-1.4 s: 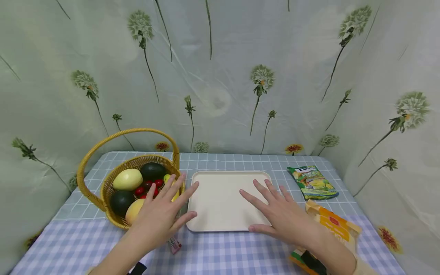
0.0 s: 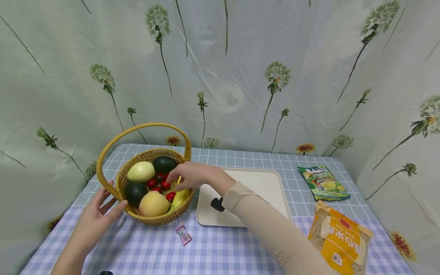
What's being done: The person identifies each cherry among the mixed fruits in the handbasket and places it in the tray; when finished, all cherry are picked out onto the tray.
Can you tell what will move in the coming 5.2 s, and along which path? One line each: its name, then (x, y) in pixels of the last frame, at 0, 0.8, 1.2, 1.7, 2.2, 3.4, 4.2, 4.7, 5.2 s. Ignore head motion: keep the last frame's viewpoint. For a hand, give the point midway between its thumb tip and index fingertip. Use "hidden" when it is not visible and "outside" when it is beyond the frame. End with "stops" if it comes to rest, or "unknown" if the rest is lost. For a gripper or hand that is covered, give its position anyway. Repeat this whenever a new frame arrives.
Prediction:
red cherry: (170, 196) (168, 197) (168, 198) (167, 197) hidden (200, 173) (213, 175) (210, 180) (208, 182)
right hand: (168, 189) (162, 197) (165, 200) (167, 199) (162, 197) (190, 172) (208, 182) (206, 186) (203, 187)

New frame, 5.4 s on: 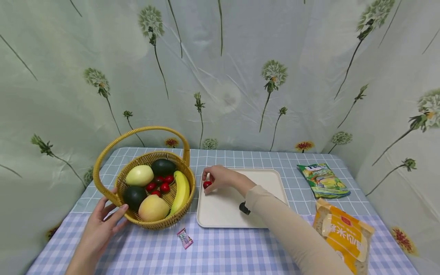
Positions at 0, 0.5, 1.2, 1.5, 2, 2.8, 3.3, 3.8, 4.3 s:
right hand: (202, 189) (202, 173) (174, 174) (163, 182) (156, 186) (158, 192) (163, 197) (162, 196) (167, 187)

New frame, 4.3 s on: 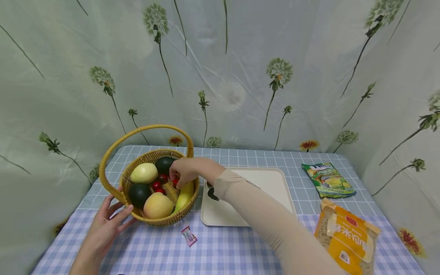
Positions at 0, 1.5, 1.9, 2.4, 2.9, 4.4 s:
red cherry: (176, 182) (223, 177) (222, 180) stops
right hand: (172, 186) (220, 180) (221, 183) (221, 184) (220, 185) (195, 174)

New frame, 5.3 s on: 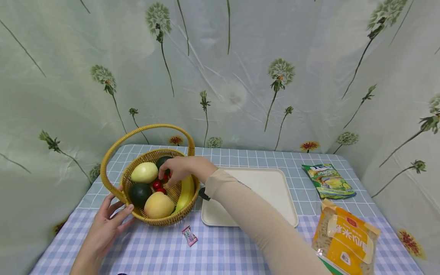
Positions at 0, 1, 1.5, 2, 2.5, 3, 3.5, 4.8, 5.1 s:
red cherry: (161, 191) (161, 191) (161, 191) (164, 191) (168, 191) (177, 185) (188, 177) (236, 172) (239, 174)
right hand: (160, 185) (156, 194) (157, 194) (163, 197) (165, 195) (173, 187) (183, 179) (233, 174) (237, 175)

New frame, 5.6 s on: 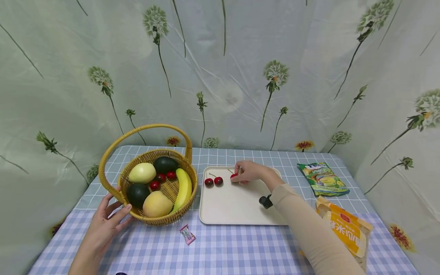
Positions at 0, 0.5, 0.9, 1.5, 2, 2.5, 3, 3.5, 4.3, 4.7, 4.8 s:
right hand: (233, 179) (231, 181) (230, 182) (226, 180) (208, 169) (169, 175) (154, 180) (147, 186) (153, 192) (159, 194) (160, 194)

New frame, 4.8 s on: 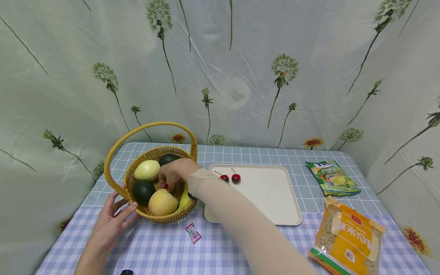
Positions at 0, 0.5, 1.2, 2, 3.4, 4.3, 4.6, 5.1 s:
red cherry: (166, 186) (172, 182) (203, 172) (244, 171) (249, 178) stops
right hand: (165, 192) (169, 187) (198, 176) (240, 174) (244, 181) (246, 182) (247, 182) (230, 174)

